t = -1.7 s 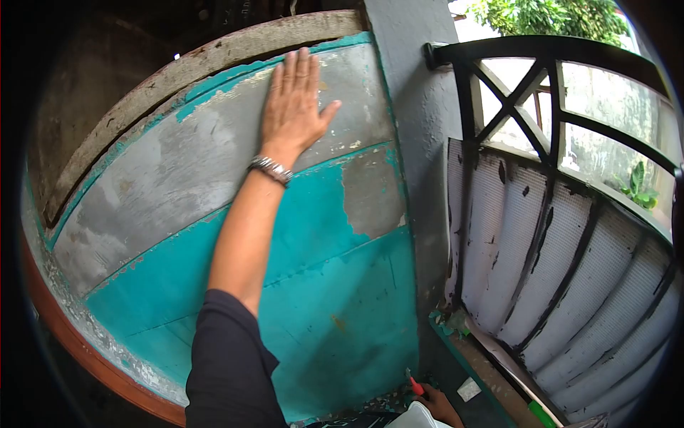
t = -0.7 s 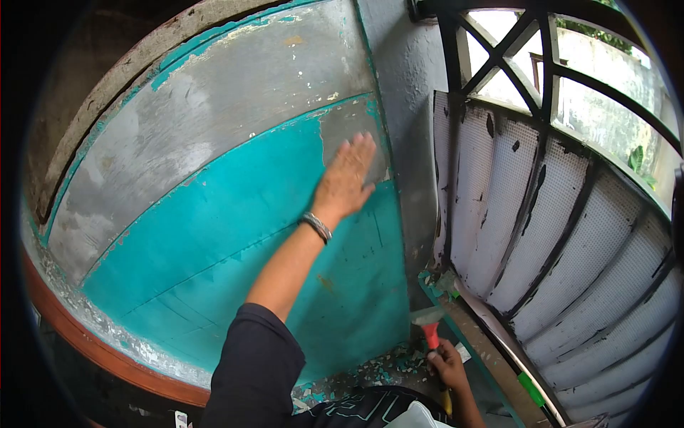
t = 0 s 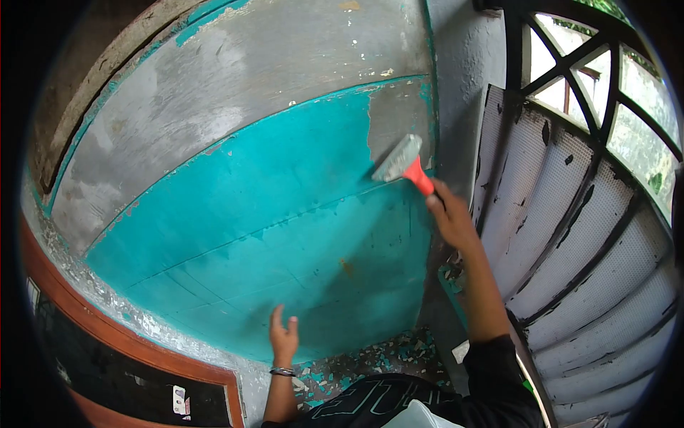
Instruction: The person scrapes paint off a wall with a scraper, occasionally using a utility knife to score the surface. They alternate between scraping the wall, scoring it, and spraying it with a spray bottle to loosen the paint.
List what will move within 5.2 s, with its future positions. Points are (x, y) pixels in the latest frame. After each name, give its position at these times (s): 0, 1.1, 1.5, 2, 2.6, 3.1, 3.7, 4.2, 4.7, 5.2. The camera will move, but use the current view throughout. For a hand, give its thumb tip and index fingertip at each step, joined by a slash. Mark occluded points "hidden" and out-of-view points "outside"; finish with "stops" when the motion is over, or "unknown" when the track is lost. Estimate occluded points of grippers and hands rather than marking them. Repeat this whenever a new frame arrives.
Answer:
paint scraper with red, black and yellow handle: (430, 193) (394, 198) (386, 208) (381, 172) (390, 208) (376, 190) (385, 157) (389, 200) (386, 194) (385, 188)
left hand: (295, 318)/(284, 305) (339, 327)/(330, 309) (391, 276)/(388, 279) (394, 245)/(395, 255) (392, 274)/(395, 283) (385, 259)/(386, 268) (392, 238)/(393, 252) (400, 270)/(400, 278) (402, 267)/(404, 274) (395, 260)/(393, 264)
right hand: (429, 199)/(430, 180) (385, 195)/(386, 196) (382, 202)/(379, 208) (371, 163)/(375, 169) (388, 204)/(382, 203) (375, 183)/(365, 187) (383, 138)/(371, 148) (383, 191)/(378, 199) (378, 189)/(377, 196) (377, 181)/(376, 188)

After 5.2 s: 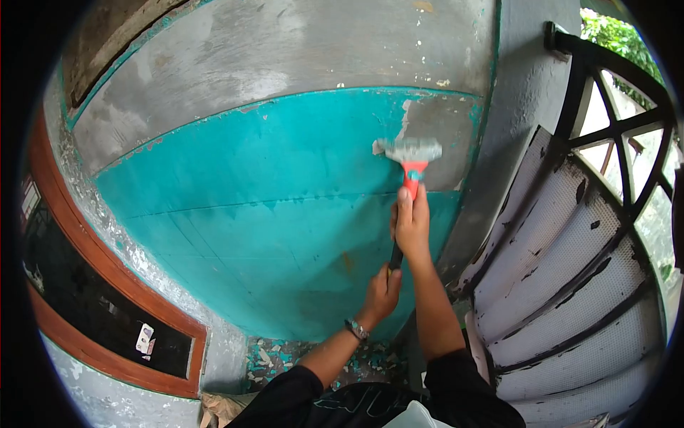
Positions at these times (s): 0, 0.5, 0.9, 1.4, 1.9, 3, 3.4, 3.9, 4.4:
paint scraper with red, black and yellow handle: (408, 197) (410, 197) (413, 188) (416, 154) (406, 233) (435, 237) (428, 226) (314, 210) (432, 233)
left hand: (397, 270)/(394, 274) (404, 273)/(402, 281) (404, 266)/(402, 278) (399, 237)/(395, 249) (386, 299)/(384, 297) (443, 228)/(444, 232) (436, 213)/(436, 220) (291, 195)/(309, 182) (355, 288)/(354, 279)
right hand: (404, 187)/(400, 194) (406, 187)/(402, 194) (406, 170)/(404, 178) (410, 142)/(406, 150) (395, 270)/(394, 255) (444, 299)/(435, 303) (431, 289)/(430, 292) (385, 268)/(394, 259) (449, 308)/(442, 304)

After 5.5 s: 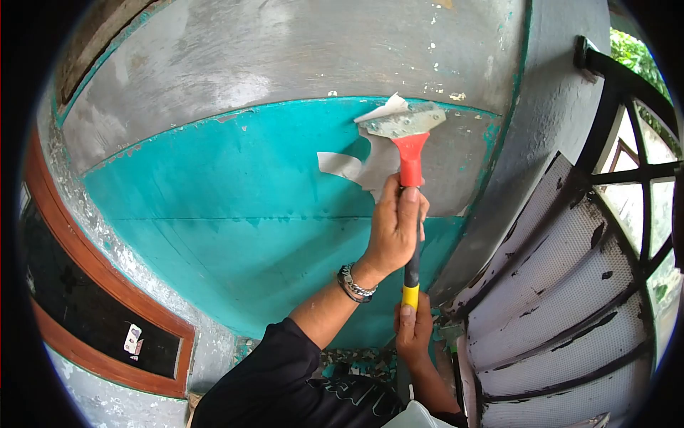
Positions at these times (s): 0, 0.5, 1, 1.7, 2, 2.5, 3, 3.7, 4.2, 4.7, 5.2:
paint scraper with red, black and yellow handle: (410, 193) (349, 273) (415, 208) (393, 241) (425, 197) (408, 211) (401, 196) (387, 191) (429, 230) (433, 207) (436, 206)
left hand: (408, 186)/(417, 181) (363, 292)/(371, 279) (433, 241)/(439, 239) (356, 306)/(381, 299) (440, 219)/(435, 197) (415, 221)/(417, 228) (406, 208)/(410, 219) (394, 207)/(399, 216) (432, 244)/(432, 244) (442, 215)/(440, 227) (447, 210)/(445, 224)
right hand: (402, 304)/(404, 286) (393, 345)/(394, 335) (444, 295)/(443, 291) (405, 335)/(405, 319) (418, 299)/(412, 296) (374, 305)/(379, 306) (355, 300)/(362, 301) (350, 294)/(360, 291) (389, 311)/(386, 307) (395, 298)/(392, 298) (399, 297)/(401, 303)

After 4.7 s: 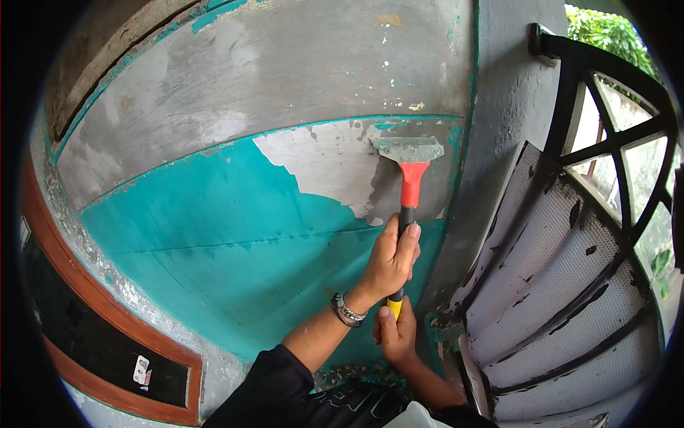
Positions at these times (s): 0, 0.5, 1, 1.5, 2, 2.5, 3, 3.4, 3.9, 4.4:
paint scraper with red, black and yellow handle: (408, 213) (411, 211) (414, 199) (380, 209) (308, 208) (303, 202) (371, 175) (388, 171) (364, 181) (395, 166)
left hand: (416, 219)/(417, 230) (419, 214)/(421, 227) (424, 213)/(422, 227) (385, 219)/(380, 226) (255, 258)/(240, 238) (241, 248)/(223, 235) (302, 208)/(282, 190) (308, 201)/(293, 183) (295, 208)/(277, 186) (311, 191)/(297, 170)
right hand: (384, 302)/(382, 303) (388, 301)/(391, 307) (389, 299)/(392, 305) (415, 259)/(416, 234) (310, 198)/(325, 194) (307, 191)/(320, 189) (374, 163)/(397, 168) (382, 162)/(405, 168) (373, 174)/(381, 167) (388, 167)/(398, 158)

